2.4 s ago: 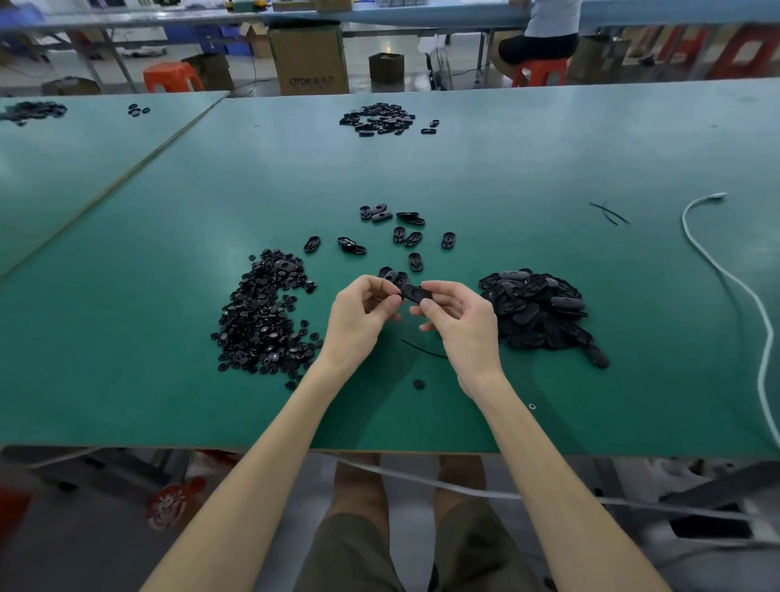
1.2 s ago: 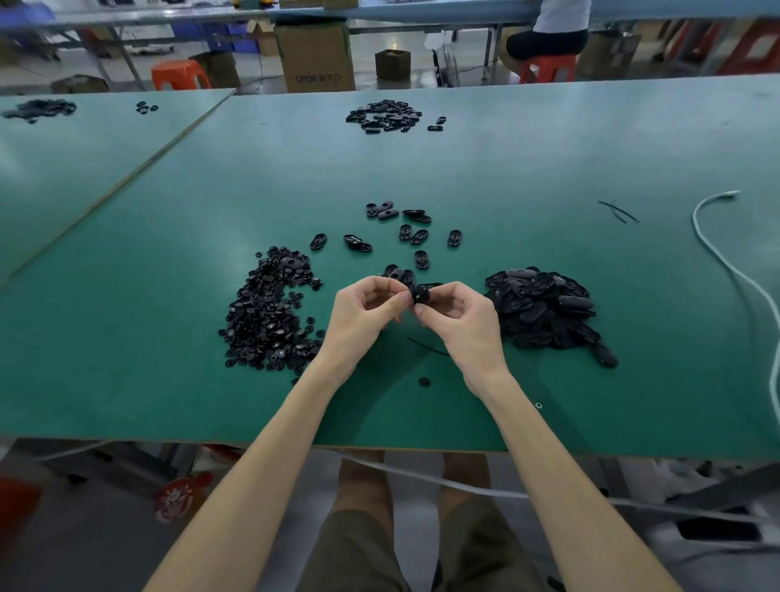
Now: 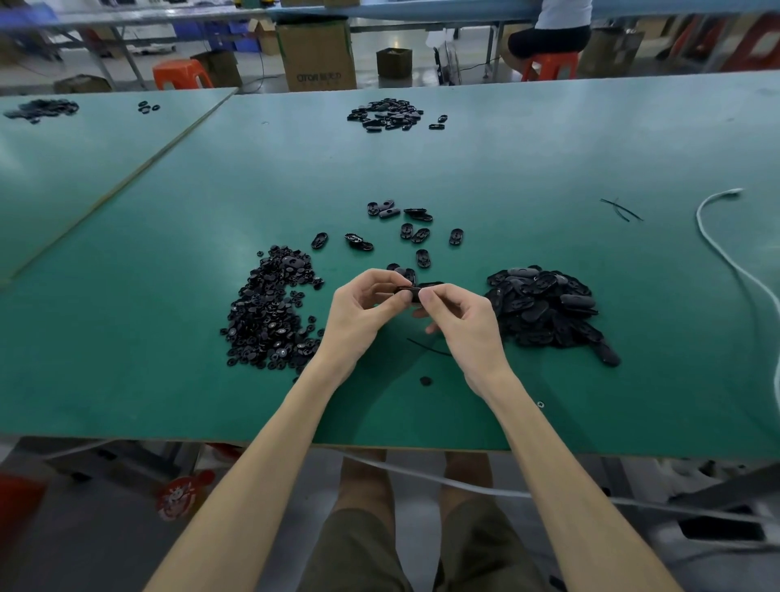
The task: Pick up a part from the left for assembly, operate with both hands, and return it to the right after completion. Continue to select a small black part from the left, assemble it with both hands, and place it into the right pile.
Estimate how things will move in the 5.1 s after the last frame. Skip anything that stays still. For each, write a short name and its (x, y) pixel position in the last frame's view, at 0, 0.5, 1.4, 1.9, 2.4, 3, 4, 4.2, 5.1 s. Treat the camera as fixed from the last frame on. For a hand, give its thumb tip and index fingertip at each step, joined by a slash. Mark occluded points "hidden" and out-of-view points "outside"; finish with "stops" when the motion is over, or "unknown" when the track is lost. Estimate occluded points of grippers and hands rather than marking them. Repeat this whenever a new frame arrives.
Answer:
left hand: (411, 295)/(409, 285) (406, 296)/(405, 284) (402, 290)/(409, 278) (409, 303)/(424, 282) (411, 305)/(423, 282) (401, 311)/(418, 295) (410, 306)/(416, 290) stops
right hand: (424, 292)/(414, 297) (425, 292)/(420, 301) (402, 312)/(410, 325) (428, 292)/(426, 306) (427, 292)/(426, 305) (416, 299)/(418, 311) (428, 291)/(425, 302) stops

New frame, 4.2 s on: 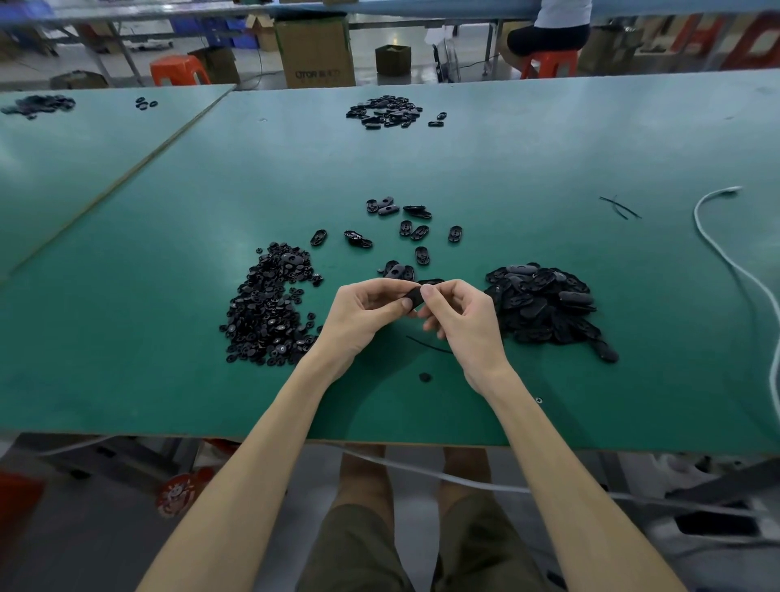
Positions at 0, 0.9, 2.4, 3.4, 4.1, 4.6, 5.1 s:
black oval plastic part: (414, 297) (414, 296) (534, 307) stops
black oval plastic part: (390, 267) (390, 267) (393, 270) (423, 298) (425, 296) (420, 291) (421, 289)
left hand: (408, 305)/(414, 289) (409, 304)/(416, 290) (393, 275)/(389, 269) (316, 267)/(316, 263) (312, 277)/(308, 278) (394, 281)/(395, 285) (408, 294)/(402, 291)
right hand: (426, 289)/(424, 300) (426, 289)/(423, 301) (433, 295)/(427, 292) (432, 289)/(433, 292) (429, 295)/(420, 280) stops

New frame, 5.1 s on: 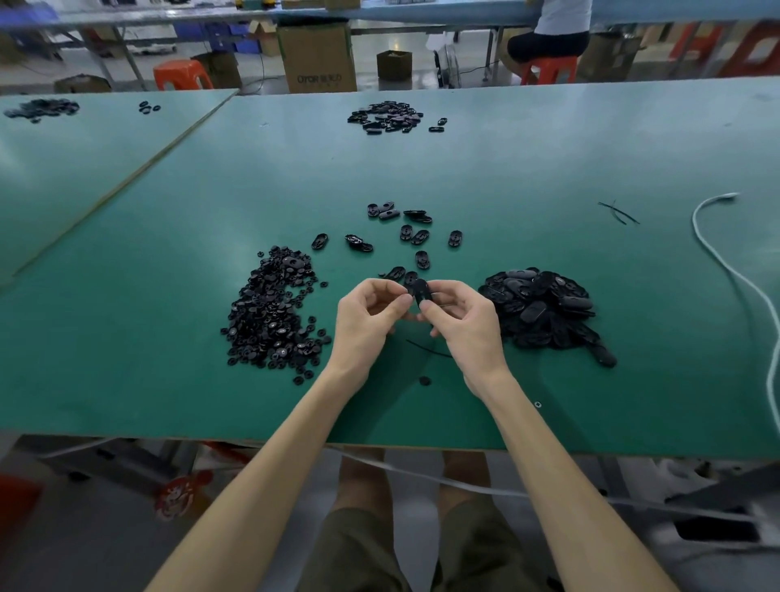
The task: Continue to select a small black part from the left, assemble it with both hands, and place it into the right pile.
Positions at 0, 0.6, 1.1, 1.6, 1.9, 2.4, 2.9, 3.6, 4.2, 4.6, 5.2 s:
black oval plastic part: (420, 293) (421, 292) (417, 296) (416, 294) (416, 295) (413, 295) (409, 293) (393, 283) (419, 301) (421, 301) (410, 306)
left hand: (408, 298)/(401, 295) (409, 299)/(406, 295) (412, 299)/(410, 295) (407, 296)/(406, 292) (408, 299)/(406, 295) (410, 298)/(398, 296) (410, 299)/(407, 290) (399, 291)/(403, 285) (412, 309)/(425, 287) (417, 307)/(426, 287) (405, 313)/(419, 297)
right hand: (422, 305)/(424, 287) (420, 302)/(423, 294) (426, 287)/(420, 296) (425, 294)/(422, 296) (424, 294)/(421, 296) (424, 297)/(419, 298) (423, 295)/(418, 299) (421, 297)/(422, 298) (429, 291)/(425, 300) (429, 290)/(425, 302) (420, 295)/(420, 309)

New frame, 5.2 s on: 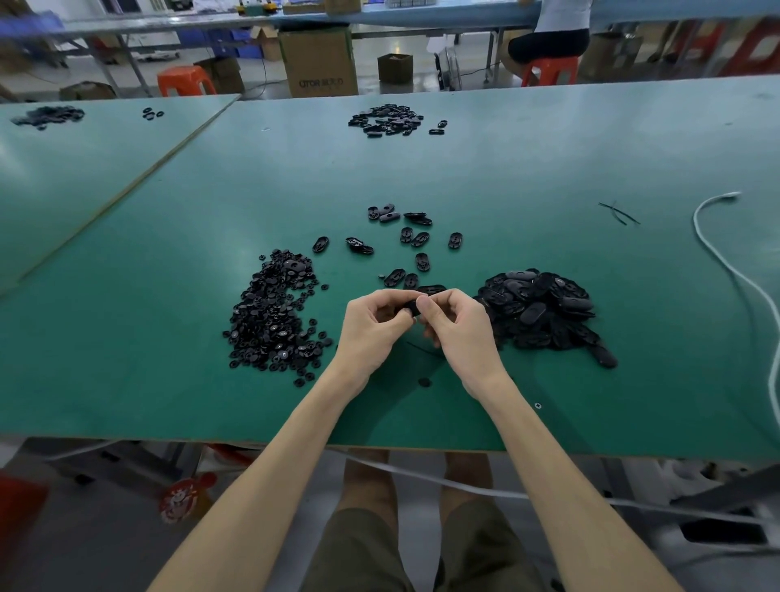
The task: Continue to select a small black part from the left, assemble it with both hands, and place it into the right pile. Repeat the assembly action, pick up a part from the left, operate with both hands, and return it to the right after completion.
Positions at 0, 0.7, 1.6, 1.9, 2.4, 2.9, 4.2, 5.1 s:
black oval plastic part: (411, 308) (418, 302) (507, 253) stops
black oval plastic part: (411, 281) (411, 281) (413, 283) (413, 283) (412, 293) (418, 307) (419, 313) (408, 307)
left hand: (405, 315)/(419, 299) (413, 311)/(418, 295) (414, 275)/(411, 273) (408, 278)/(411, 273) (401, 288)/(404, 288) (336, 276)/(338, 275) (406, 314)/(409, 311) (392, 312)/(397, 312)
right hand: (420, 297)/(420, 310) (429, 293)/(427, 304) (441, 300)/(433, 291) (442, 301)/(434, 294) (439, 297)/(438, 287) (431, 303)/(429, 299) (430, 299)/(430, 297) (416, 314)/(411, 294)

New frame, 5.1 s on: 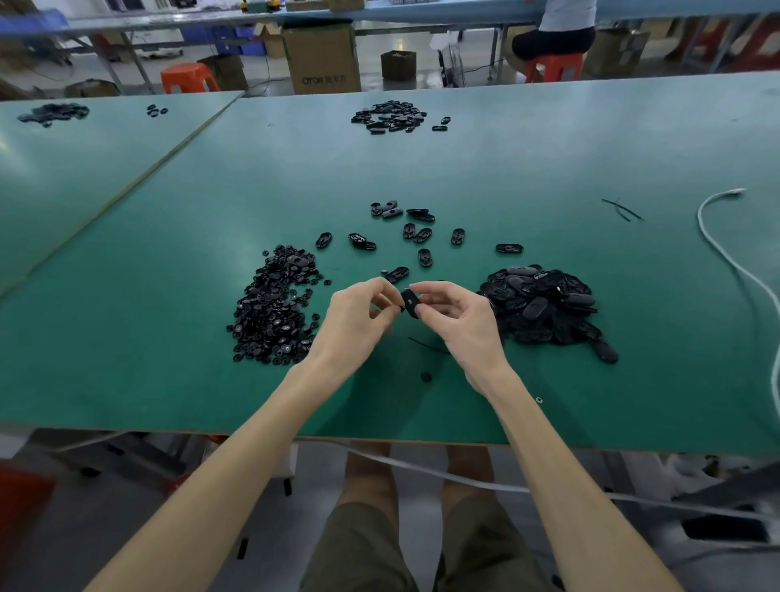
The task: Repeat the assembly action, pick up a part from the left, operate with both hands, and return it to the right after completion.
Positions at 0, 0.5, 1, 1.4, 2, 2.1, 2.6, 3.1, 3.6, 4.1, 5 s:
left hand: (394, 307)/(400, 308) (403, 306)/(401, 292) (405, 306)/(397, 290) (409, 297)/(411, 292) (417, 305)/(416, 295) (418, 305)/(416, 296) (403, 310)/(413, 296) (404, 309)/(411, 299) (411, 313)/(411, 301) stops

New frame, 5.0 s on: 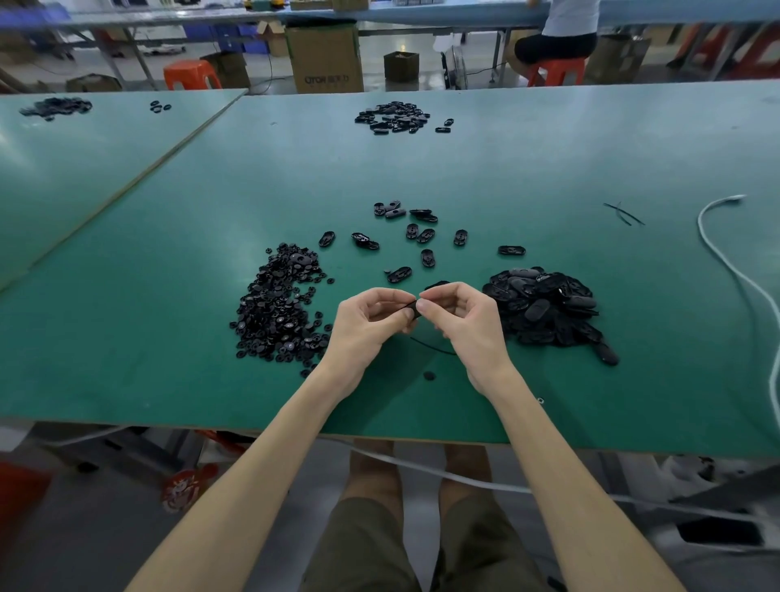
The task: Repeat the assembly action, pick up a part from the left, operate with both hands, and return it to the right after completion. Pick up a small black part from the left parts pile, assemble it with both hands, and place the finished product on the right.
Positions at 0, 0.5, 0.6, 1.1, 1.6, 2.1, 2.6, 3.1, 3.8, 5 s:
black oval plastic part: (414, 308) (437, 270) (460, 255) (520, 290) stops
black oval plastic part: (400, 275) hidden hidden hidden (414, 283) (418, 299) (418, 301) (420, 297) (424, 301) (421, 292)
left hand: (409, 315)/(409, 305) (439, 265)/(432, 260) (467, 253)/(461, 248) (445, 245)/(451, 237) (410, 290)/(410, 287) (328, 283)/(329, 276) (315, 286)/(313, 288) (397, 290)/(389, 286) (422, 303)/(420, 297) (417, 303)/(417, 285)
right hand: (419, 305)/(423, 300) (453, 283)/(438, 288) (453, 289)/(441, 291) (438, 298)/(434, 293) (442, 294)/(439, 284) (433, 297)/(431, 293) stops

